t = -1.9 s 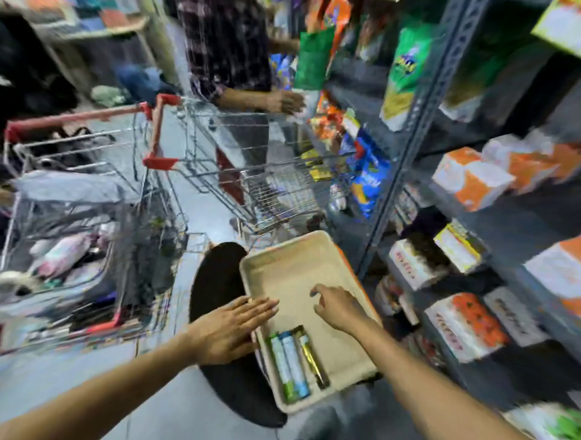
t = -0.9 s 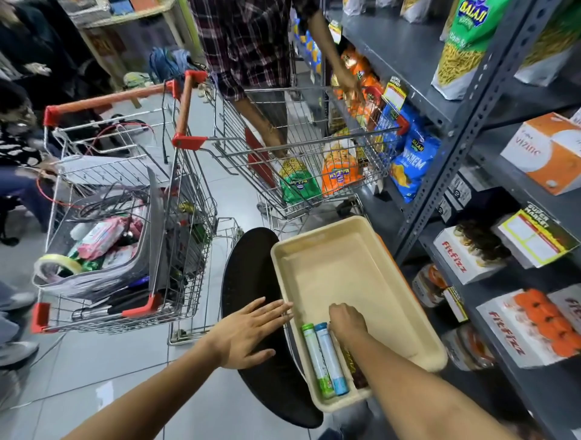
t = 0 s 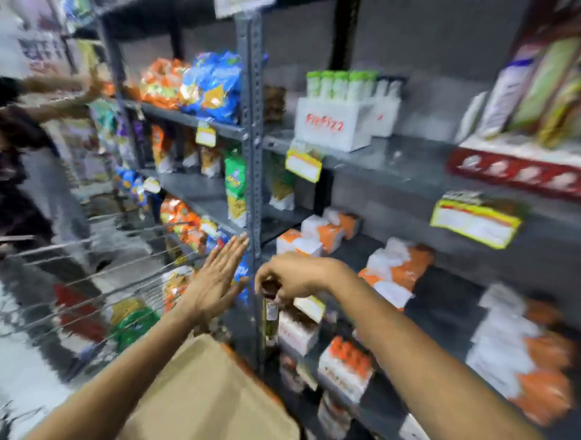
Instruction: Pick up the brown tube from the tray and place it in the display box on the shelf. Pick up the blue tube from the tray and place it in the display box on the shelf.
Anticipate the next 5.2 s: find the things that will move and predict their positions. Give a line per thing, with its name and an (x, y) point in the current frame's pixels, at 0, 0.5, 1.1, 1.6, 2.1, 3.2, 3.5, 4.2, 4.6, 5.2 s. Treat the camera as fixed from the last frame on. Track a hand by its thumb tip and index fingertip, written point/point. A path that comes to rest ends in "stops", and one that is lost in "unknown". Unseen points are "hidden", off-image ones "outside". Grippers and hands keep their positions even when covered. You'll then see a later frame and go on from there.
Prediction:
brown tube: (271, 316) outside outside outside outside hidden hidden hidden hidden hidden
blue tube: outside outside outside outside outside outside outside outside outside (193, 415)
left hand: (251, 274)/(246, 240) outside outside outside outside (421, 329)/(430, 269) outside/(204, 393) outside outside outside/(146, 417)
right hand: (278, 302)/(259, 293) outside outside outside outside outside (248, 305)/(244, 296) outside outside (204, 388)/(206, 384)

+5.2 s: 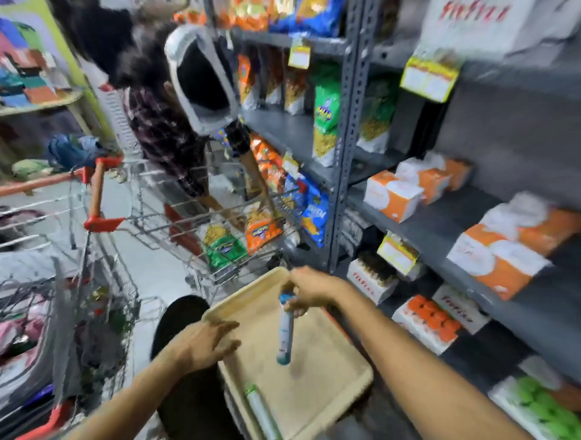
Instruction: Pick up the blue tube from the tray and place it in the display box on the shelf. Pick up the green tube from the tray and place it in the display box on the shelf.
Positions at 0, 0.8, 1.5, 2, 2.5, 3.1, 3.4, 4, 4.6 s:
blue tube: (285, 328) hidden outside outside outside outside hidden hidden hidden
left hand: (242, 340)/(240, 320) outside outside outside outside outside (473, 161)/(505, 106) (197, 407)/(218, 362) (186, 435)/(189, 429)

